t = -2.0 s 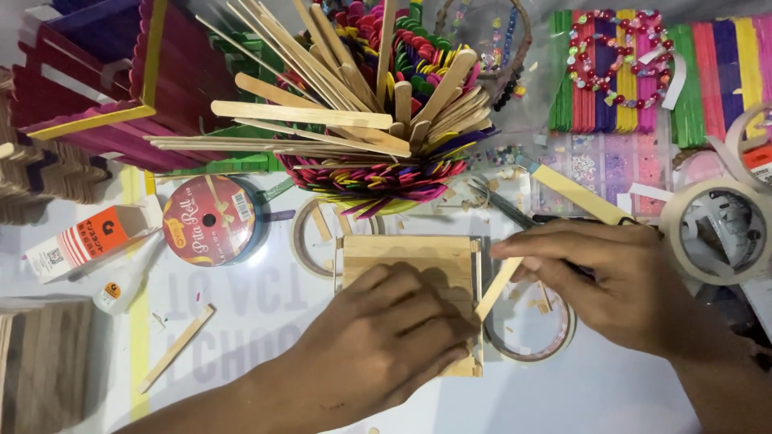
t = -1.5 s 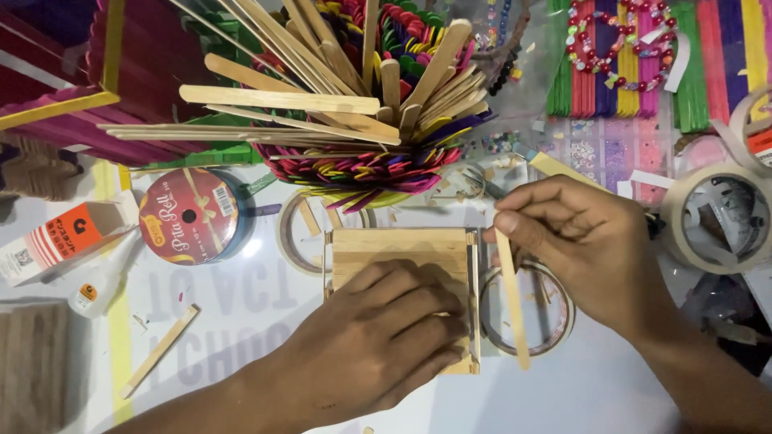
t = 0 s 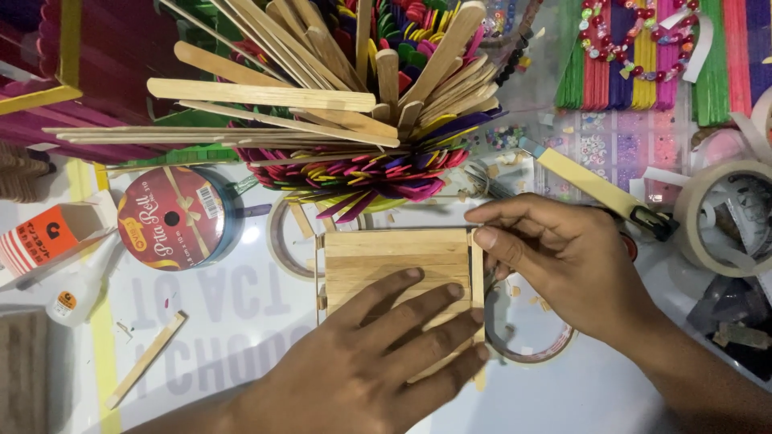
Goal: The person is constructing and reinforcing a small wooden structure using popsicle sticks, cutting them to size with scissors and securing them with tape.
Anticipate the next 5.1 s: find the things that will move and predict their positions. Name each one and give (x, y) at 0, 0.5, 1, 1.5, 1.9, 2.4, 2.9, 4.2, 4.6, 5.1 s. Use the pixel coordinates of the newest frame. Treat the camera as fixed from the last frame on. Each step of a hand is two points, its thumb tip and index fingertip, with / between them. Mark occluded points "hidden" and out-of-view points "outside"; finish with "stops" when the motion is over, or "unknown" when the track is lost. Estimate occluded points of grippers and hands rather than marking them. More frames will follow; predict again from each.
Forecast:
wooden popsicle-stick structure: (399, 304) (399, 304) (399, 304) (399, 304) (399, 304) (399, 304) (399, 304) (411, 335) (403, 339) (446, 347)
plain wooden popsicle stick: (478, 310) (476, 310) (476, 309) (477, 309) (478, 313) (622, 265) (602, 288) hidden (580, 280) (580, 280)
left hand: (459, 367)/(480, 355) (461, 367)/(481, 355) (461, 366)/(481, 356) (470, 375)/(483, 358) (465, 369)/(486, 349) (465, 369)/(465, 374) (440, 428)/(456, 327) (412, 424)/(452, 313) (383, 426)/(455, 315) (437, 400)/(494, 409)
right hand: (479, 239)/(470, 228) (474, 238)/(468, 235) (484, 247)/(473, 230) (482, 261)/(469, 227) (483, 259)/(471, 232) (641, 164)/(624, 169) (545, 240)/(536, 221) (496, 268)/(476, 247) (517, 292)/(511, 278) (553, 428)/(530, 395)

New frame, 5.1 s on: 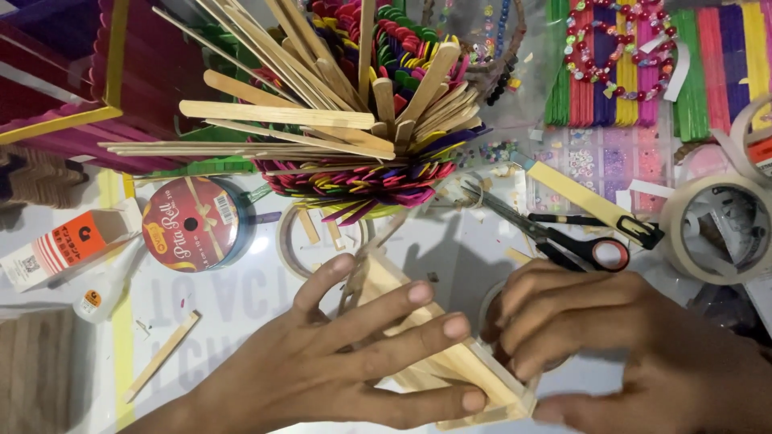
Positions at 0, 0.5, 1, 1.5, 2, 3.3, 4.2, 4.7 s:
wooden popsicle-stick structure: (437, 340) (441, 312) (440, 296) (426, 284) (427, 284) (405, 300) (380, 344) (374, 362)
plain wooden popsicle stick: (562, 278) (562, 278) (562, 278) (562, 278) (562, 278) (560, 265) (559, 280) (523, 319)
left hand: (429, 392)/(479, 396) (429, 421)/(463, 365) (448, 402)/(457, 379) (407, 381)/(408, 379) (406, 384)/(402, 373) (369, 352)/(382, 335) (306, 383)/(350, 346) (514, 337)/(505, 287)
right hand: (529, 409)/(511, 383) (489, 419)/(497, 393) (472, 406)/(459, 381) (458, 412)/(435, 369) (453, 411)/(438, 341) (535, 263)/(523, 240) (570, 246)/(562, 213) (552, 281)/(570, 274)

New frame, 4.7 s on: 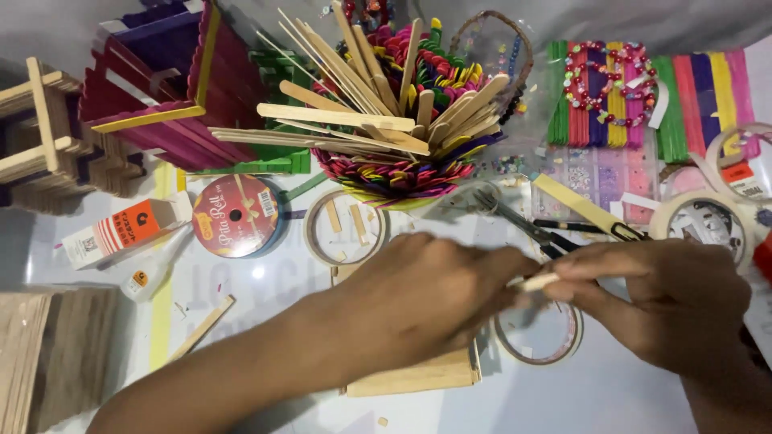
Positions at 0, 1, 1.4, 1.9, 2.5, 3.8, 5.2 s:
plain wooden popsicle stick: (534, 283) (510, 278) (486, 264) (509, 268) (496, 283) (489, 279) (493, 290)
scissors with black and red handles: (546, 239) (603, 274) (690, 346) (641, 366) (566, 340) (547, 315) (547, 320)
left hand: (526, 306)/(516, 270) (472, 294)/(477, 267) (486, 276)/(466, 271) (511, 271)/(550, 263) (516, 290)/(528, 301) (509, 273)/(510, 300) (514, 285)/(516, 319)
right hand: (555, 276)/(571, 268) (625, 306)/(610, 257) (685, 414)/(687, 314) (620, 425)/(621, 342) (535, 418)/(554, 332) (539, 395)/(534, 333) (541, 393)/(529, 316)

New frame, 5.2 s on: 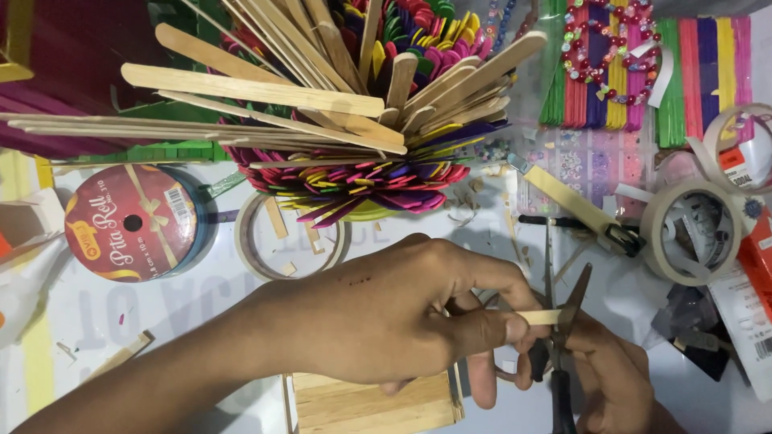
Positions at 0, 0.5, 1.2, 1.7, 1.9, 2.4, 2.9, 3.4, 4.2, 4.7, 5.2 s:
plain wooden popsicle stick: (495, 319) (500, 317) (523, 295) (546, 316) (516, 290) (507, 286) (507, 293) (501, 294) (500, 297) (499, 298) (514, 334)
scissors with black and red handles: (557, 352) (563, 344) (670, 295) (665, 308) (627, 315) (589, 335) (574, 346) (563, 345) (556, 349) (552, 349) (563, 363)
left hand: (531, 328)/(531, 368) (538, 321)/(547, 346) (544, 302)/(491, 278) (531, 317)/(545, 307) (539, 286)/(556, 266) (529, 280)/(558, 261) (534, 293)/(553, 279) (531, 297)/(554, 281) (527, 299)/(547, 284) (529, 300)/(549, 286) (542, 337)/(543, 365)
right hand: outside/(525, 332) (525, 406)/(544, 333) (581, 323)/(619, 270) (573, 358)/(591, 302) (556, 370)/(574, 301) (527, 381)/(549, 314) (522, 431)/(535, 345) outside/(528, 355) outside/(530, 377) outside/(529, 375) (554, 418)/(530, 381)

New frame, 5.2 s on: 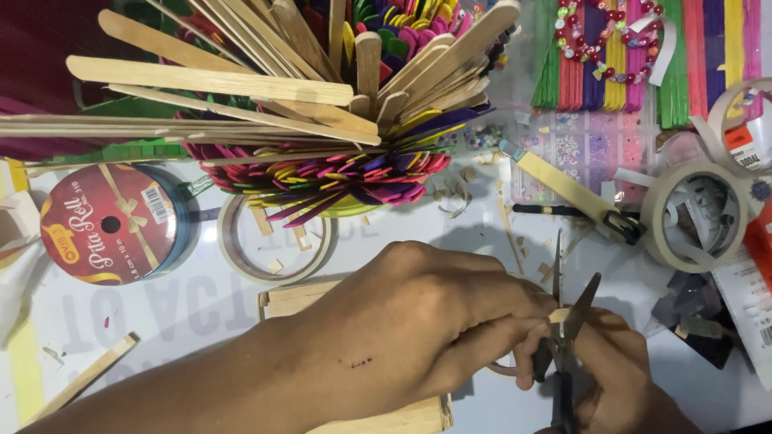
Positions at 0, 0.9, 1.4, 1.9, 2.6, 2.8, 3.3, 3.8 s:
plain wooden popsicle stick: (505, 325) (515, 339) (532, 344) (473, 356) (365, 377) (365, 377) hidden hidden
plain wooden popsicle stick: (464, 49) (464, 49) (464, 49) (464, 49) (500, 190) (509, 223) (528, 297) (509, 290)
scissors with black and red handles: (561, 352) (564, 361) (638, 325) (618, 304) (627, 315) (627, 315) (589, 335) (570, 341)
left hand: (535, 328)/(537, 356) (547, 343)/(523, 360) (517, 329)/(597, 326) (401, 350)/(424, 322) (481, 90)/(508, 60) (609, 205)/(702, 111) (563, 299)/(597, 278) (544, 289)/(565, 277)
right hand: (550, 410)/(528, 370) (552, 343)/(522, 372) (589, 430)/(591, 280) (539, 326)/(564, 287) (546, 334)/(575, 288) (547, 336)/(576, 286) (558, 432)/(543, 363) (563, 361)/(525, 356)

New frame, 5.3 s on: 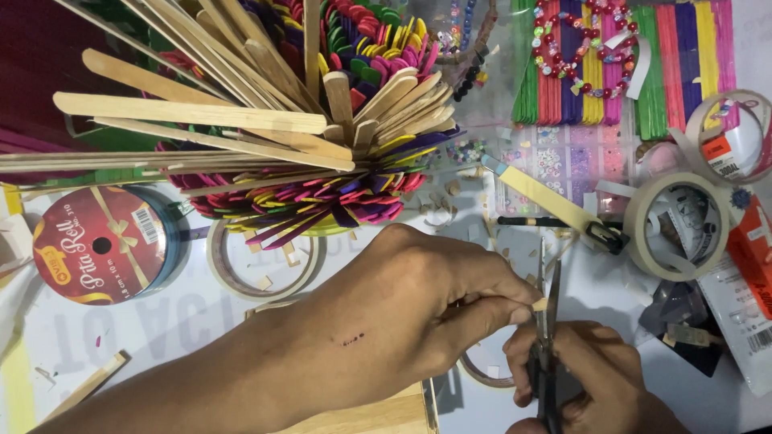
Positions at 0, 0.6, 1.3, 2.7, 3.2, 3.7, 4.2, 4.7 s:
plain wooden popsicle stick: (487, 310) (506, 343) (498, 313) (504, 316) (498, 304) stops
scissors with black and red handles: (544, 347) (557, 363) (603, 340) (615, 337) (555, 349) stops
left hand: (523, 311)/(532, 306) (527, 334)/(523, 374) (522, 296)/(573, 291) (499, 327)/(521, 324) (515, 306)/(556, 304) (514, 305)/(537, 327) (517, 306)/(523, 333) (517, 304)/(533, 332)
right hand: (526, 426)/(511, 370) (531, 356)/(520, 365) (546, 412)/(539, 328) (541, 376)/(565, 315) (497, 425)/(512, 328) (504, 432)/(506, 330) (499, 432)/(504, 333) (505, 424)/(507, 324)

